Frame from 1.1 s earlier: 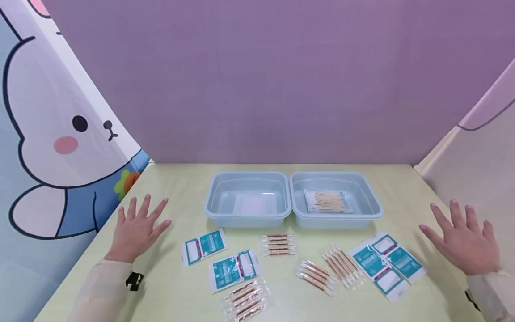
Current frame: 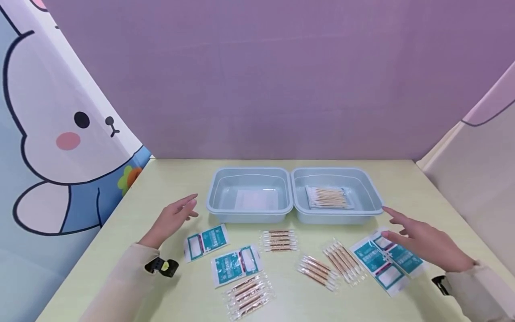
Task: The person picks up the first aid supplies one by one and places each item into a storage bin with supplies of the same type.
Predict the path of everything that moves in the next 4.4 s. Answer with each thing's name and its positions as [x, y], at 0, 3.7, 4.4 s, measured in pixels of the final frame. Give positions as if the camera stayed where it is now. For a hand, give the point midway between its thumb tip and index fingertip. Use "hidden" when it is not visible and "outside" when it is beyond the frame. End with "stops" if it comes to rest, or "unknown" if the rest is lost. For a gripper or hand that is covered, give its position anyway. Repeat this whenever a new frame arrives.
teal and white sachet: [399, 252] hidden [329, 182]
left hand: [195, 199] [208, 201] [210, 199]

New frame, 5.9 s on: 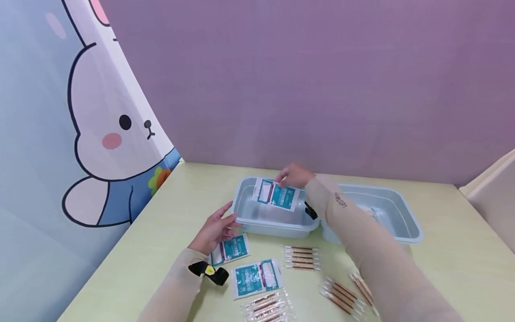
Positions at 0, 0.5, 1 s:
teal and white sachet: [276, 195] [271, 201] [267, 206]
right hand: [275, 183] [269, 192] [266, 198]

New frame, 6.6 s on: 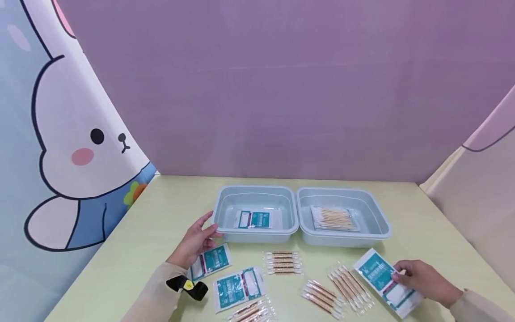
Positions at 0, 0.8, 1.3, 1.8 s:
teal and white sachet: [389, 283] [371, 261] [352, 239] [328, 229]
right hand: [389, 277] [374, 251] [353, 230] [327, 220]

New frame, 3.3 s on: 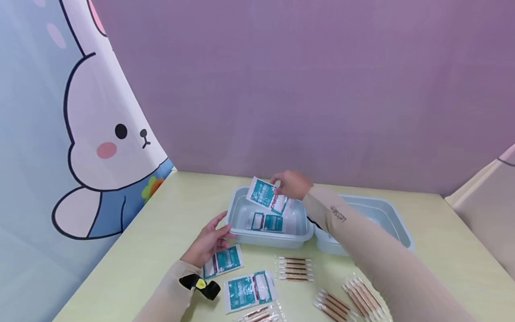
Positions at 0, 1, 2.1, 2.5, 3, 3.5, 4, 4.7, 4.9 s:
teal and white sachet: [268, 196] [264, 213] [271, 226] stops
teal and white sachet: [249, 291] [249, 291] [249, 291] [249, 291] [249, 291] [249, 291] [249, 292] [253, 285] [258, 279]
right hand: [270, 191] [263, 206] [257, 211] [249, 228] [248, 268] [253, 282] [254, 282] [258, 282] [262, 276]

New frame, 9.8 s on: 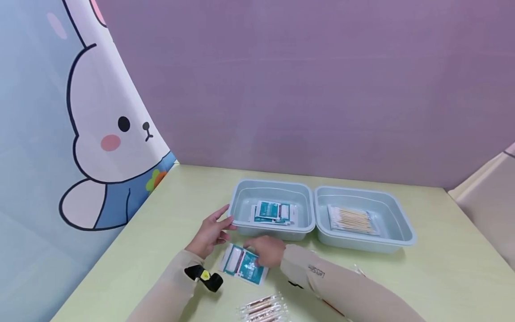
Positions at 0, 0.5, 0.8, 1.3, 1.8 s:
teal and white sachet: [244, 264] [260, 262] [267, 233] [269, 196] [274, 184]
right hand: [247, 259] [264, 258] [275, 228] [276, 190] [281, 178]

